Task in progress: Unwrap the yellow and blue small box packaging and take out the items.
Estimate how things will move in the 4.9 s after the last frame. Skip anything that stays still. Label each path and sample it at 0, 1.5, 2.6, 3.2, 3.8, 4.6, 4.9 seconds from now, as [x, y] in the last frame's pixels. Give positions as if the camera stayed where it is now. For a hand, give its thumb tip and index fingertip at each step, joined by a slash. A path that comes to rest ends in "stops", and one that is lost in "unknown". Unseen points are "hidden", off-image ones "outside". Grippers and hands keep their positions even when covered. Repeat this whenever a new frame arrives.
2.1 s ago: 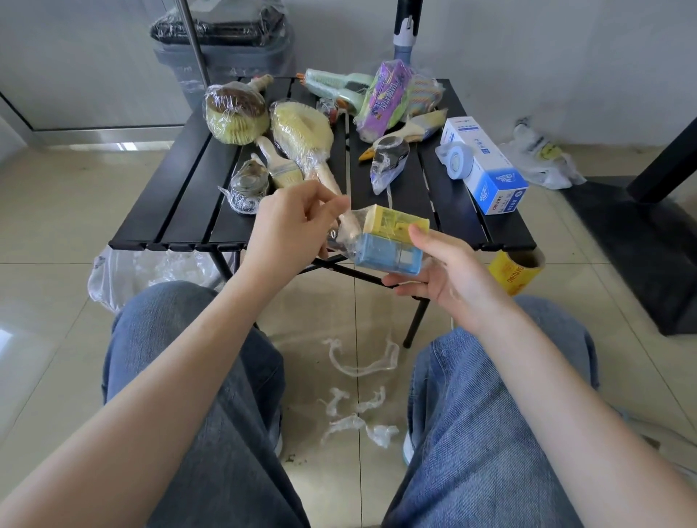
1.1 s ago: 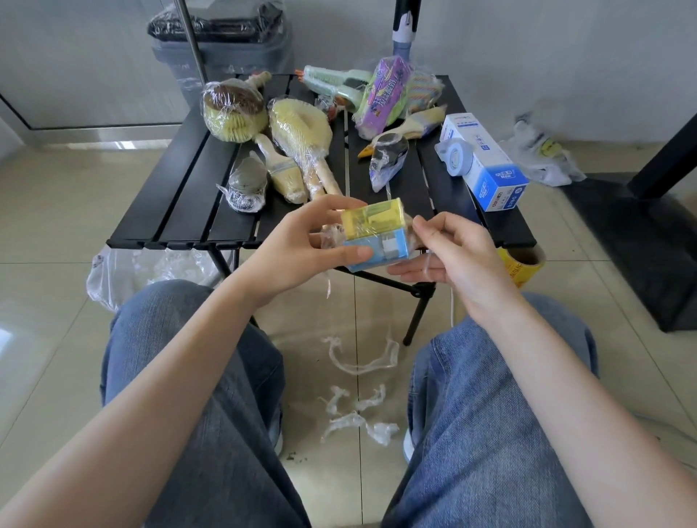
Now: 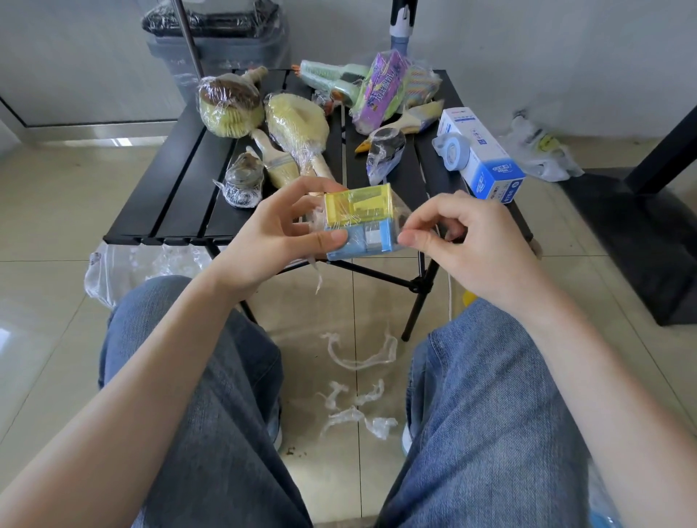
small blue plastic box: [363, 240] [374, 248] [393, 215] [420, 214] [426, 201] [415, 213] [419, 211]
small yellow plastic box: [358, 206] [355, 222] [359, 217] [391, 235] [399, 229] [395, 247] [403, 247]
clear plastic wrap: [397, 218] [387, 213] [390, 172] [375, 196] [388, 176] [372, 193] [365, 207]
left hand: [345, 238]/[346, 198] [369, 197]/[377, 222] [365, 223]/[353, 200] [355, 189]/[358, 190] [369, 183]/[372, 167] [374, 190]/[376, 186] [348, 198]/[355, 192]
right hand: [394, 239]/[401, 237] [398, 217]/[404, 219] [409, 206]/[440, 142] [392, 232]/[392, 195] [415, 210]/[395, 187] [405, 224]/[382, 192] [414, 219]/[393, 197]

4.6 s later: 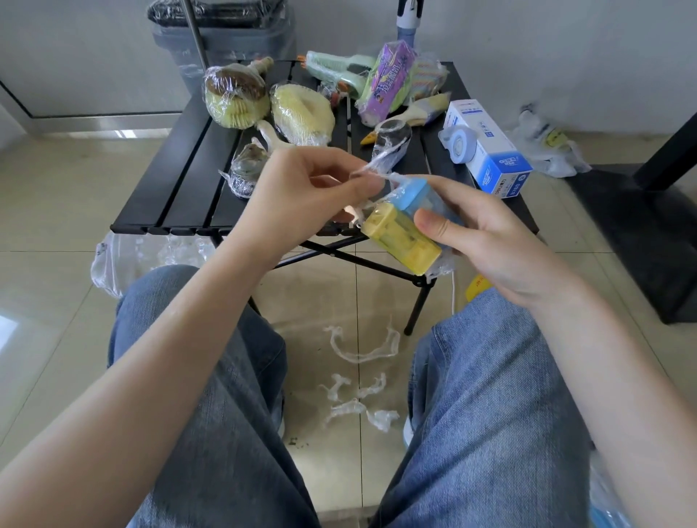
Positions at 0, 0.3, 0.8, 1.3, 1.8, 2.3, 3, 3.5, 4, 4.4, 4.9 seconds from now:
small blue plastic box: [421, 204] [426, 202] [428, 199] [424, 195] [418, 202] [411, 212] [412, 214] [391, 209] [376, 216] [400, 208] [400, 209]
small yellow plastic box: [401, 237] [409, 237] [414, 236] [407, 231] [404, 238] [397, 248] [408, 254] [412, 240] [412, 228] [435, 212] [437, 206]
clear plastic wrap: [379, 183] [371, 197] [372, 211] [363, 200] [363, 207] [364, 225] [363, 249] [356, 239] [367, 260] [379, 239] [394, 249]
left hand: [381, 180]/[383, 176] [354, 188]/[362, 182] [333, 200]/[379, 207] [339, 199]/[343, 197] [369, 199]/[333, 214] [381, 186]/[324, 230] [393, 228]/[386, 225] [338, 172]/[344, 179] [363, 185]/[355, 202] [366, 177]/[359, 195] [358, 185]/[355, 179]
right hand: [412, 214]/[389, 182] [420, 209]/[400, 187] [420, 198]/[414, 183] [403, 192]/[407, 178] [397, 196]/[402, 190] [389, 213]/[389, 197] [398, 205]/[384, 204] [388, 249]/[405, 192] [387, 227]/[398, 196] [392, 200]/[398, 168] [380, 216]/[407, 161]

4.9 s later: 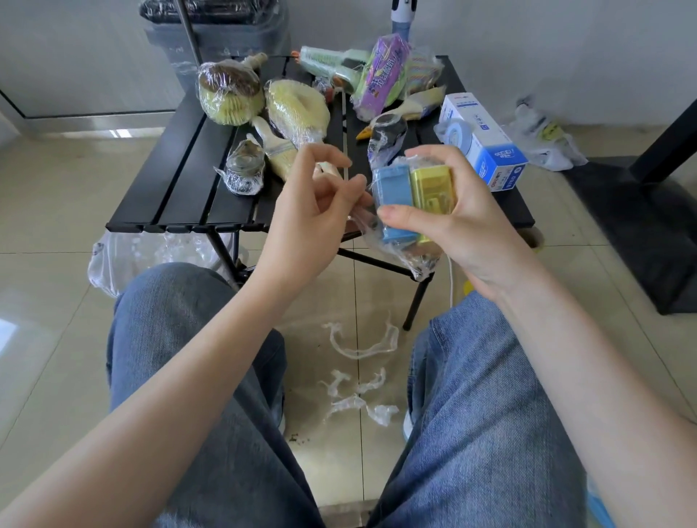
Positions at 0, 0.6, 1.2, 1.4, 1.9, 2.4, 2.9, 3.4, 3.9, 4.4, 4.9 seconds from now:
small blue plastic box: [395, 202] [392, 210] [402, 227] [403, 229] [409, 226] [393, 220] [387, 207] [392, 192] [410, 184] [421, 196] [439, 201]
small yellow plastic box: [432, 198] [427, 199] [436, 215] [437, 216] [444, 212] [429, 205] [415, 199] [401, 192] [388, 186] [387, 193] [406, 206]
clear plastic wrap: [390, 243] [389, 248] [409, 271] [411, 271] [419, 270] [397, 258] [376, 211] [362, 190] [370, 185] [376, 180] [377, 188]
left hand: [353, 178]/[350, 172] [345, 189]/[358, 187] [396, 207]/[378, 178] [381, 219]/[370, 191] [385, 223]/[367, 199] [344, 200]/[359, 195] [345, 199]/[358, 197] [368, 212]/[344, 203] [377, 211]/[347, 201] [409, 225]/[381, 208] [376, 219]/[360, 222]
right hand: [376, 209]/[401, 154] [374, 213]/[397, 164] [386, 237]/[403, 181] [389, 238]/[404, 181] [393, 234]/[407, 179] [378, 230]/[395, 174] [398, 201]/[400, 184] [388, 181]/[407, 156] [411, 175]/[412, 158] [398, 170]/[395, 167] [430, 153]/[416, 161]

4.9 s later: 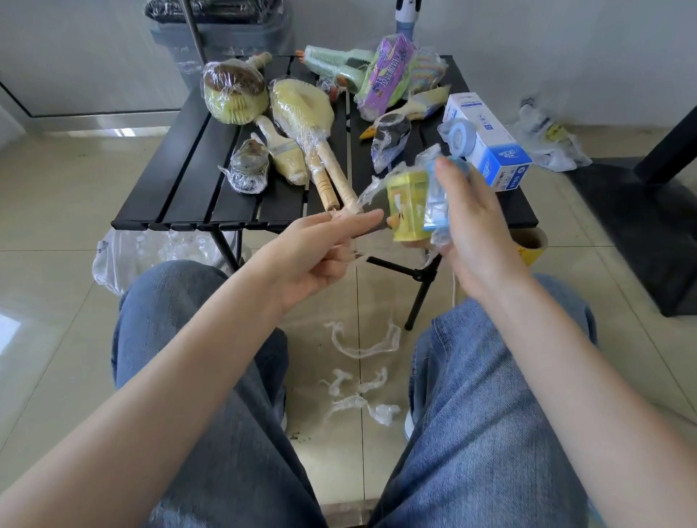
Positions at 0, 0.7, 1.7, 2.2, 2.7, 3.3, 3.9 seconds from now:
small blue plastic box: [442, 200] [391, 228] [384, 216] [395, 202] [425, 180] [418, 168] [407, 176]
small yellow plastic box: [408, 206] [363, 219] [421, 213] [428, 213] [458, 191] [453, 157] [426, 161]
clear plastic wrap: [380, 187] [346, 179] [339, 192] [336, 188] [329, 218] [388, 229] [387, 227]
left hand: [379, 218]/[363, 221] [332, 169]/[340, 208] [335, 164]/[345, 173] [332, 159]/[335, 166] [336, 134]/[363, 145] [432, 154]/[409, 173] [419, 156]/[400, 175]
right hand: [433, 152]/[419, 161] [367, 214]/[374, 206] [418, 165]/[374, 184] [395, 192]/[381, 187] [431, 164]/[425, 159] [439, 147]/[476, 122] [430, 138]/[444, 138]

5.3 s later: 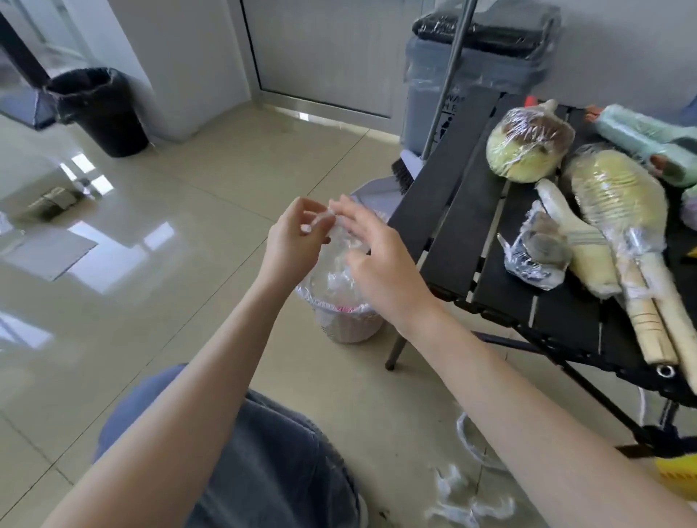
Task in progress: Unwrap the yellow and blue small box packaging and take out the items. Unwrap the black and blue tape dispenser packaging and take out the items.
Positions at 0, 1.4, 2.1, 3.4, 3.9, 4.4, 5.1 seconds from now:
waste bin with white liner: [343, 290] [373, 434] [426, 469] [427, 458] stops
left hand: [329, 214]/[327, 214] [475, 482]/[466, 474] [456, 402]/[474, 367] outside outside outside [628, 294]/[661, 319]
right hand: [357, 250]/[330, 204] [465, 430]/[467, 402] [539, 445]/[518, 418] outside outside outside outside

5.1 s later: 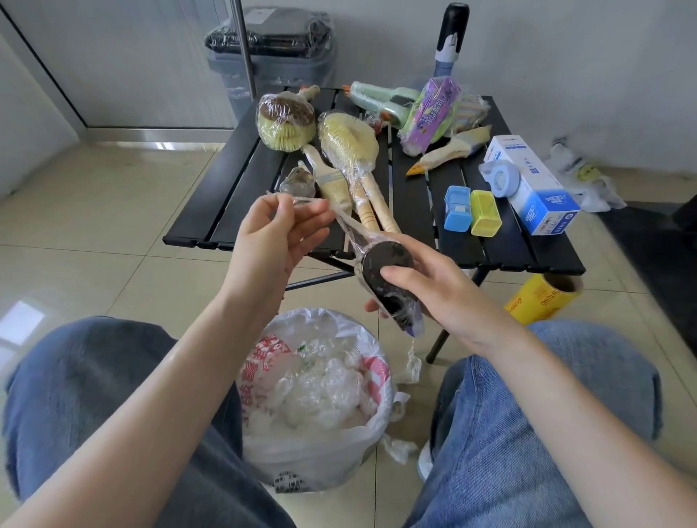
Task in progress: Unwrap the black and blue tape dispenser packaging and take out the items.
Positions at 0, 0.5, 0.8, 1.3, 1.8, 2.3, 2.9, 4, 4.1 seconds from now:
black and blue tape dispenser: [390, 283] [393, 266] [393, 266] [408, 245] [403, 257] [399, 257] [389, 268] [397, 276] [378, 280]
left hand: [287, 194]/[300, 201] [391, 288]/[386, 268] [384, 288]/[384, 286] [341, 244]/[337, 240] [372, 262]/[367, 266] [344, 218]/[349, 226] [348, 226]/[341, 242] [356, 225]/[364, 245] [354, 220]/[360, 240]
right hand: [376, 268]/[362, 238] [387, 242]/[389, 233] [383, 247]/[395, 233] [416, 226]/[419, 225] [403, 238]/[412, 236] [395, 236]/[408, 232] [386, 251]/[391, 240] [409, 253]/[389, 231] [406, 242]/[385, 235]

